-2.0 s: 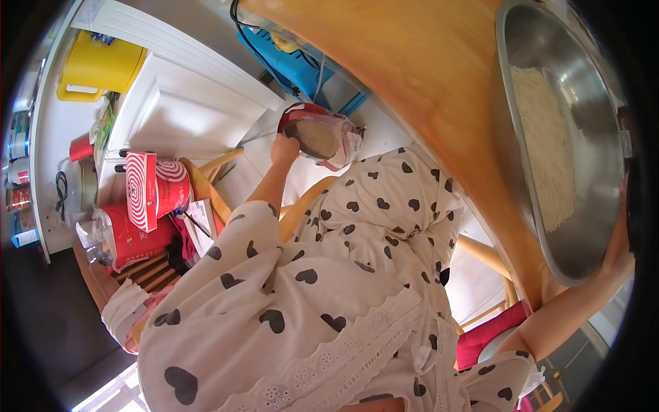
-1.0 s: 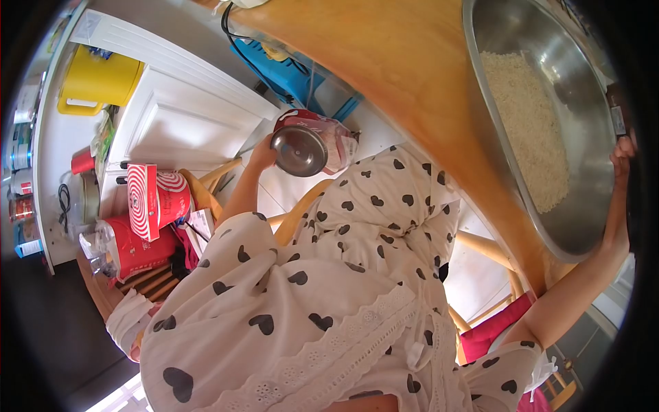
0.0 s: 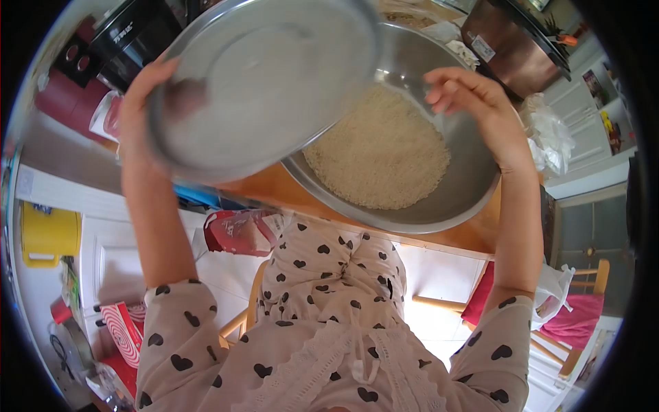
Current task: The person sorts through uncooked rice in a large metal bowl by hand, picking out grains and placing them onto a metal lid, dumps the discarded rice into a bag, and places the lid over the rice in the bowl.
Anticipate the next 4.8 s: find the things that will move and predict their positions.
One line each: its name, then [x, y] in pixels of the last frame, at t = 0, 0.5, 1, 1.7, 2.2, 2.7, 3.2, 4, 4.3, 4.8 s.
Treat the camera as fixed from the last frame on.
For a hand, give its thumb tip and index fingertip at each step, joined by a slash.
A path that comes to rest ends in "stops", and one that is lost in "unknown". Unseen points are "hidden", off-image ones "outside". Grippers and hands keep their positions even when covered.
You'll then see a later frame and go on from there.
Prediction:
round metal lid: [266, 84] [308, 15] [310, 22] [314, 30] [308, 32] [301, 29] [300, 27] [308, 31] [302, 28] [296, 32]
uncooked white rice: [378, 149] [370, 135] [373, 140] [374, 134] [376, 134] [377, 133] [371, 132] [370, 140] [379, 143] [376, 148]
left hand: [165, 63]/[184, 52] [241, 23]/[249, 8] [236, 23]/[242, 11] [237, 23]/[245, 14] [242, 34]/[240, 26] [235, 23]/[241, 24] [237, 22]/[243, 19] [235, 22]/[240, 19] [232, 21]/[239, 19] [228, 24]/[234, 22]
right hand: [447, 87]/[428, 83] [356, 197]/[331, 174] [418, 122]/[406, 119] [432, 135]/[416, 132] [440, 114]/[422, 109] [458, 121]/[450, 106] [390, 172]/[367, 144] [418, 159]/[396, 159] [374, 110]/[353, 90] [379, 99]/[358, 81]

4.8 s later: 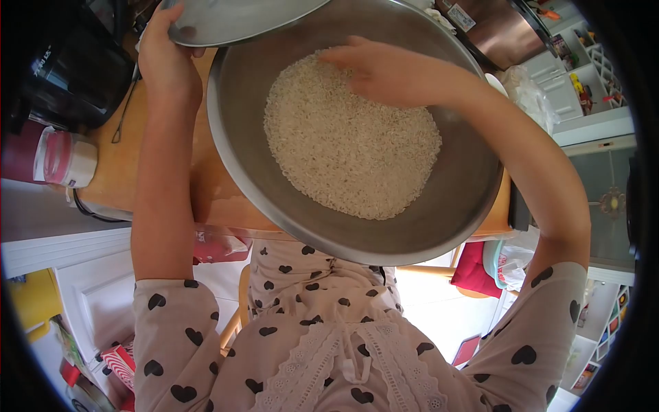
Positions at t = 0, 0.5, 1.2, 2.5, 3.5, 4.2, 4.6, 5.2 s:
right hand: [356, 84]/[327, 63] [412, 122]/[390, 112] [390, 59]/[369, 42] [367, 150]/[331, 139] [417, 133]/[392, 136] [374, 49]/[357, 44] [369, 59]/[351, 65] [315, 100]/[294, 109]

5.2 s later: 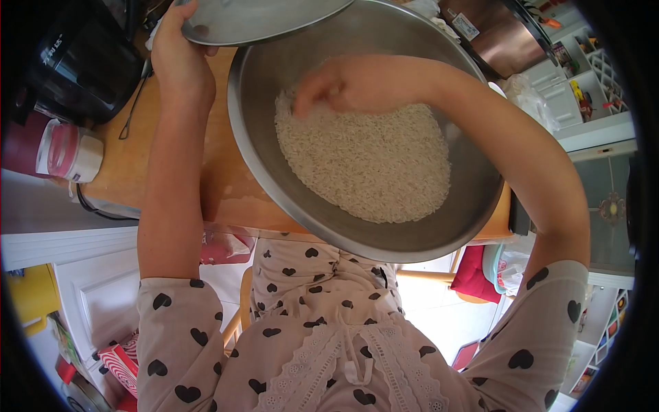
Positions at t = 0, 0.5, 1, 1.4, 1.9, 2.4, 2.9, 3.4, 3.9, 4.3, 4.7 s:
round metal lid: [266, 11] [261, 12] [262, 14] [261, 15] [260, 18] [260, 21] [257, 23] [261, 18] [256, 18] [254, 17] [250, 18]
left hand: [181, 10]/[188, 9] [181, 9]/[187, 5] [181, 8]/[188, 7] [179, 10]/[185, 11] [178, 8]/[185, 9] [162, 22]/[182, 8] [187, 6]/outside [182, 8]/[186, 9] [182, 9]/[187, 12] stops
right hand: [326, 105]/[305, 113] [363, 59]/[343, 62] [377, 84]/[354, 99] [319, 101]/[299, 106] [350, 91]/[331, 95] [384, 125]/[363, 139] [400, 182]/[387, 198] [400, 114]/[381, 115] [443, 175]/[432, 185] [436, 200]/[407, 200] [445, 129]/[429, 117]

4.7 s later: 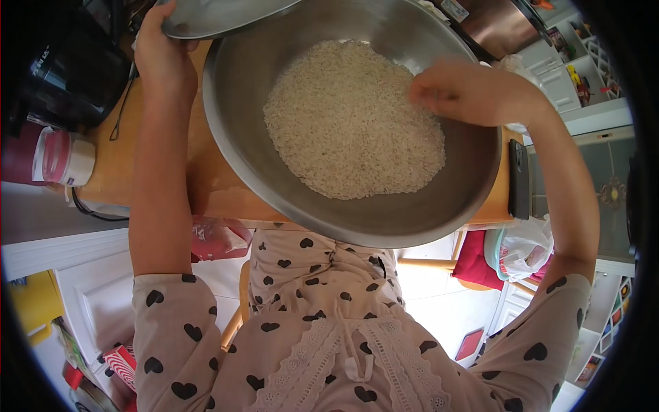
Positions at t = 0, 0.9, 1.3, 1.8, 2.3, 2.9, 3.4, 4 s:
round metal lid: [230, 11] [265, 22] [280, 26] [283, 17] [290, 12] stops
uncooked white rice: [353, 122] [344, 126] [341, 127] [342, 127] [342, 129] [341, 132] [340, 131] [347, 134]
left hand: [159, 13]/[168, 16] [159, 7]/outside outside outside outside outside outside outside
right hand: [434, 109]/[417, 98] [381, 172]/[368, 147] [365, 183]/[352, 184] outside/[298, 19] outside outside outside [379, 141]/[360, 111]

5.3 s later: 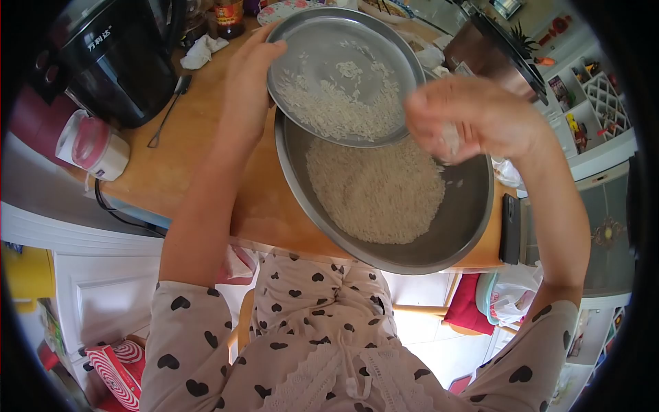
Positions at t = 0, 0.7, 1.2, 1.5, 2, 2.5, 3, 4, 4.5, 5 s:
left hand: [277, 36]/[289, 19] [279, 39]/[295, 22] [279, 39]/[293, 23] [274, 41]/[287, 24] [271, 41]/[281, 26] [267, 41]/[272, 28] [272, 42]/[281, 27] [280, 40]/[295, 25] [278, 41]/[293, 25] [276, 42]/[289, 26]
right hand: [415, 100]/[441, 141] [347, 14]/[334, 13] [392, 12]/[375, 16] [444, 90]/[436, 99] [386, 226]/[363, 211] [384, 218]/[391, 194] [373, 206]/[389, 228] [355, 13]/[352, 20] [352, 11]/[342, 14] [392, 20]/[378, 20]

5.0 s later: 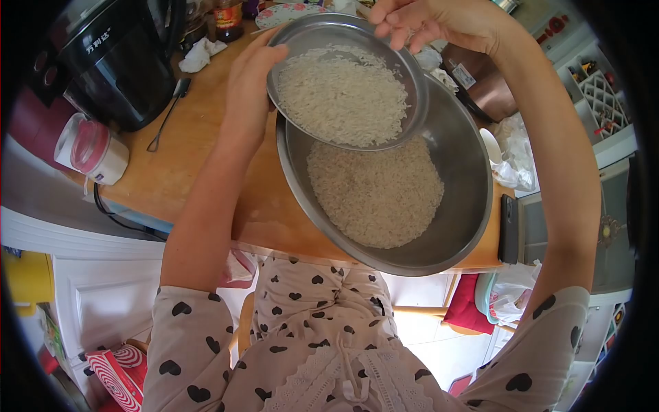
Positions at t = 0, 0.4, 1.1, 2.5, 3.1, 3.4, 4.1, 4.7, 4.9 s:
left hand: [277, 47]/[290, 30] [277, 46]/[289, 30] [272, 44]/[281, 30] [276, 47]/[285, 29] [277, 45]/[288, 29] [277, 46]/[288, 30] [272, 44]/[279, 31] [270, 45]/[270, 35] [270, 44]/[272, 35]
right hand: [392, 24]/[378, 24] [402, 20]/[387, 23] [393, 208]/[364, 191] [424, 120]/[430, 152] [428, 6]/[401, 22] [457, 117]/[450, 129] [359, 198]/[340, 171] [403, 218]/[380, 215] [427, 194]/[423, 188]

